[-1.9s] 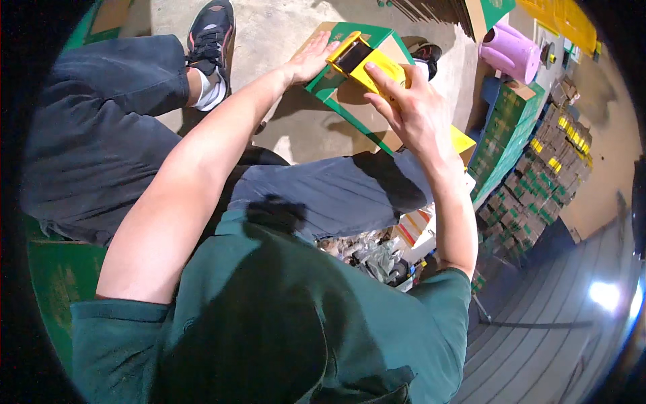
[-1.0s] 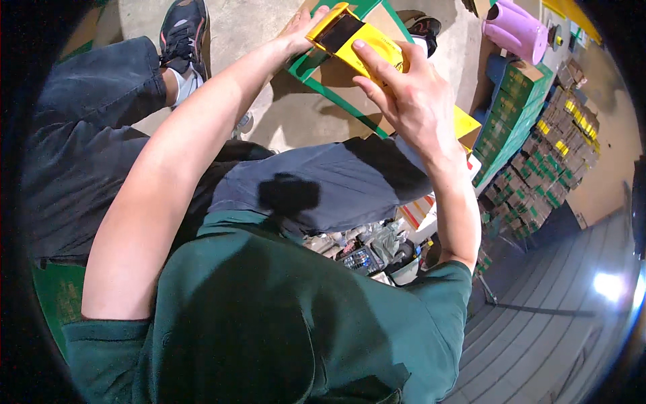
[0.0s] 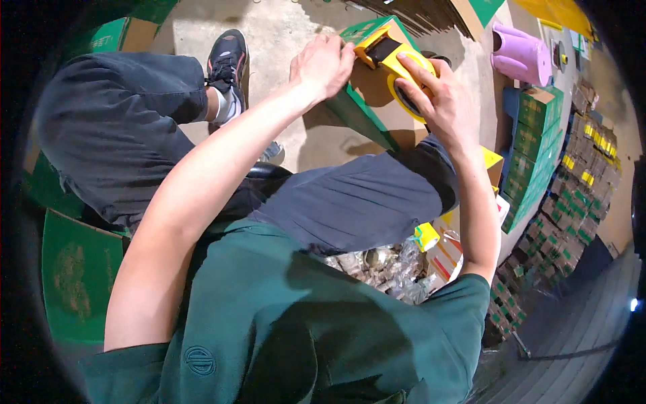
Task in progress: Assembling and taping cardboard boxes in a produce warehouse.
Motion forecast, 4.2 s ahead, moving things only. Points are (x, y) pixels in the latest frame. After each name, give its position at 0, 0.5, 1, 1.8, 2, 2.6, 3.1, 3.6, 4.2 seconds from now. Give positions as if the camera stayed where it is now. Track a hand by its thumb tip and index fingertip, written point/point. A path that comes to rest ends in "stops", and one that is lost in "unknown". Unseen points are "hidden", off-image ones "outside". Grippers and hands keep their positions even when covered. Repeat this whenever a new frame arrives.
yellow tape dispenser: (401, 69) (402, 59) (410, 54) (425, 78) (418, 76) (428, 111) (444, 143) (432, 136) (402, 133)
green cardboard box: (376, 86) (378, 86) (373, 80) (379, 74) (380, 81) (379, 86) (390, 81) (392, 72) (394, 77)
left hand: (350, 46)/(338, 45) (349, 37)/(343, 33) (356, 58)/(374, 2) (354, 45)/(389, 28) (370, 60)/(410, 37) (368, 82)/(427, 36) (383, 114)/(440, 75) (385, 106)/(431, 63) (397, 96)/(434, 71)
right hand: (401, 83)/(401, 58) (406, 56)/(405, 37) (414, 50)/(409, 28) (425, 92)/(425, 73) (422, 94)/(421, 73) (427, 132)/(430, 112) (437, 158)/(444, 141) (425, 150)/(436, 133) (405, 130)/(407, 125)

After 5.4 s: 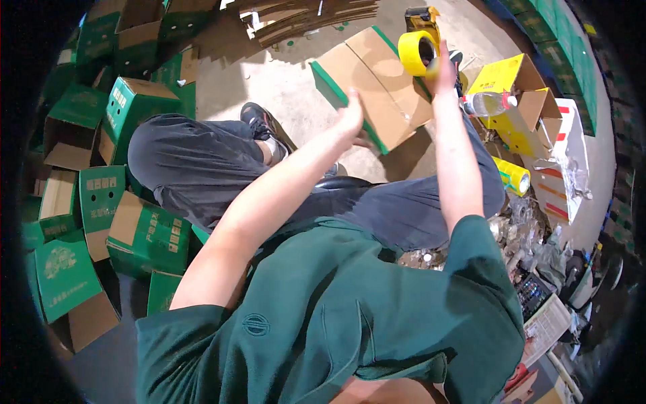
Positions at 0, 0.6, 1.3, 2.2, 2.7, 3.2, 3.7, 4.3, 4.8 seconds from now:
yellow tape dispenser: (421, 42) (429, 65) (433, 68) (348, 45) (355, 63) (365, 42) (409, 86) (399, 86) (356, 37)
green cardboard box: (371, 89) (385, 106) (383, 109) (382, 103) (386, 103) (387, 109) (378, 108) (389, 110) (354, 68)
left hand: (360, 89)/(357, 109) (359, 131)/(395, 90) (369, 143)/(387, 92) (399, 128)/(408, 99) (403, 126)/(412, 104) (398, 128)/(409, 110) (382, 136)/(379, 131) (368, 76)/(342, 61) (329, 21)/(317, 22)
right hand: (445, 43)/(423, 38) (446, 51)/(426, 47) (452, 59)/(428, 59) (320, 51)/(334, 45) (330, 64)/(342, 57) (345, 54)/(363, 45) (394, 78)/(398, 68) (395, 92)/(397, 76) (345, 31)/(350, 26)

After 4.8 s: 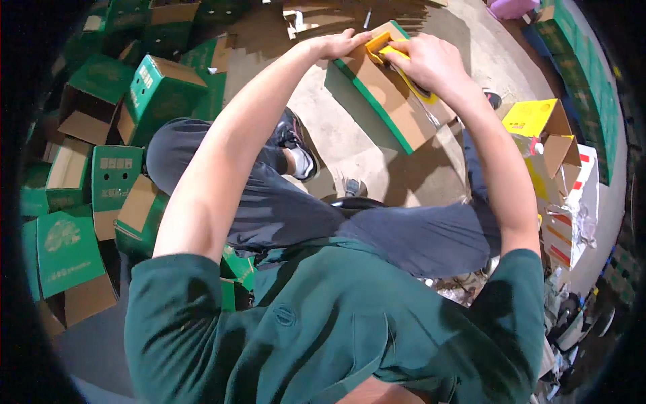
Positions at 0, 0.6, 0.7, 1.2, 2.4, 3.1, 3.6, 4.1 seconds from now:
yellow tape dispenser: (400, 63) (451, 144) (444, 138) (425, 130) (470, 177) (473, 164) (556, 173) (471, 200)
green cardboard box: (389, 89) (381, 89) (372, 84) (365, 82) hidden hidden hidden hidden
left hand: (371, 37)/(356, 34) (357, 34)/(347, 41) (336, 28)/(329, 43) (349, 71)/(333, 57) unknown
right hand: (390, 55)/(394, 49) (445, 149)/(449, 131) (439, 147)/(442, 127) (424, 135)/(429, 129) (469, 177)/(483, 154) (467, 173)/(487, 144) (566, 192)/(580, 186) (482, 207)/(475, 193)

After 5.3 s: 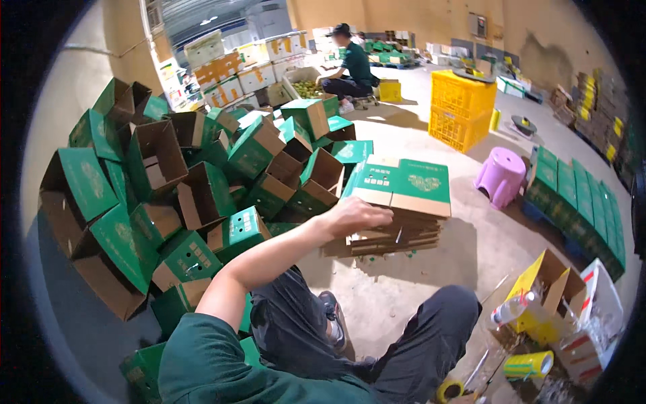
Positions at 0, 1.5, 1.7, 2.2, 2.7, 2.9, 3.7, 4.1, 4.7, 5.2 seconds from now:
left hand: (377, 223)/(391, 220) (378, 232)/(394, 220) (381, 233)/(394, 231) (367, 198)/(392, 204) (382, 218)/(393, 219) (382, 227)/(390, 215) (382, 229)/(383, 221) (383, 235)/(388, 223) stops
right hand: (495, 382)/(489, 384) (392, 226)/(394, 217) (395, 231)/(398, 224) (397, 236)/(399, 226) (401, 230)/(399, 218) (399, 229)/(398, 218) (399, 227)/(400, 218) (397, 228)/(398, 221) (397, 230)/(398, 223) (395, 233)/(396, 226)

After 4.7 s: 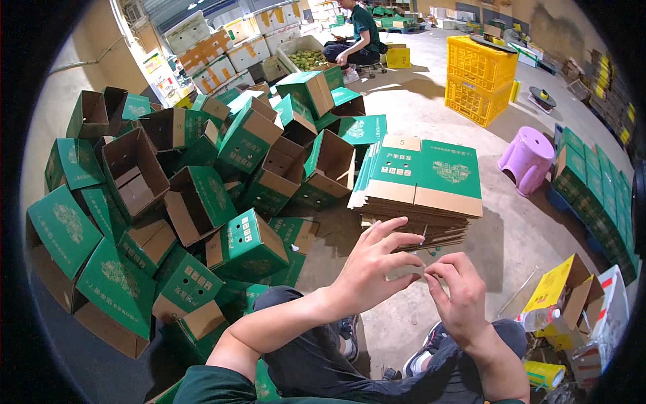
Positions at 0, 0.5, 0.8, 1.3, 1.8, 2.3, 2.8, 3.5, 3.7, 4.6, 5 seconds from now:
left hand: (410, 277)/(416, 265) (411, 283)/(417, 270) (407, 279)/(413, 270) (405, 283)/(411, 275) (402, 296)/(404, 290) (400, 285)/(402, 277) (405, 292)/(409, 284) (408, 304)/(406, 293) (407, 307)/(405, 296) (404, 295)/(406, 288) (403, 300)/(414, 287)
right hand: (430, 278)/(433, 271) (427, 282)/(429, 274) (426, 282)/(429, 276) (422, 288)/(427, 278) (421, 295)/(423, 286) (437, 283)/(440, 277) (422, 295)/(425, 287) (415, 300)/(417, 297) (419, 299)/(413, 302) (415, 296)/(415, 293) (424, 295)/(424, 293)

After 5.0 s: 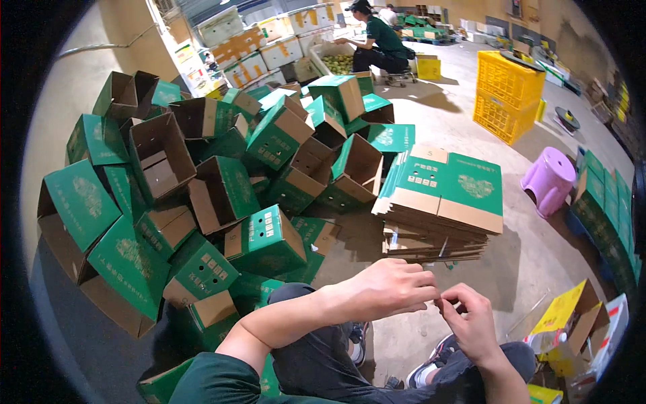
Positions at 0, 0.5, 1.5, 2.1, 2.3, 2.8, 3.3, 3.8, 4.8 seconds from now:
left hand: (421, 306)/(432, 294) (423, 312)/(432, 300) (419, 326)/(421, 314) (416, 321)/(418, 310) (415, 331)/(415, 315) (415, 316)/(417, 306) (410, 318)/(424, 306) (425, 325)/(437, 302) (404, 319)/(416, 290)
right hand: (441, 303)/(441, 301) (442, 305)/(441, 304) (432, 323)/(433, 318) (430, 321)/(436, 314) (429, 326)/(432, 317) (427, 324)/(431, 314) (432, 317)/(438, 307) (443, 310)/(448, 307) (425, 328)/(435, 327)

